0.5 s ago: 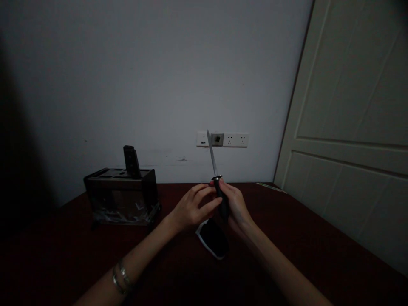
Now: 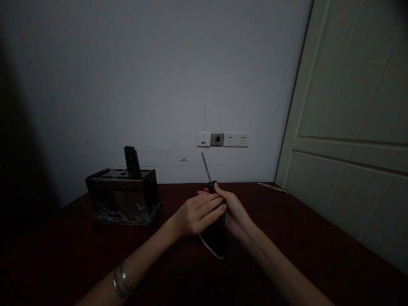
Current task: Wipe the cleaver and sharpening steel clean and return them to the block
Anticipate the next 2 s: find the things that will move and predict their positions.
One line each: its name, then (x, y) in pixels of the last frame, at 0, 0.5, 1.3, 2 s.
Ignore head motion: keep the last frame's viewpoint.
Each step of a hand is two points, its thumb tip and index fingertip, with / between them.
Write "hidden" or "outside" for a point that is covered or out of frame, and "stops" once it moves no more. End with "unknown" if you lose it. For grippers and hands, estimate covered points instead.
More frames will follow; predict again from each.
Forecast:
sharpening steel with black handle: (211, 182) (204, 179) (122, 113) (82, 118)
left hand: (215, 215)/(226, 209) (201, 185)/(210, 173) (113, 54)/(115, 60) (79, 74)/(73, 76)
right hand: (212, 182)/(206, 189) (224, 176)/(199, 198) (189, 225)/(179, 256) (186, 228)/(179, 251)

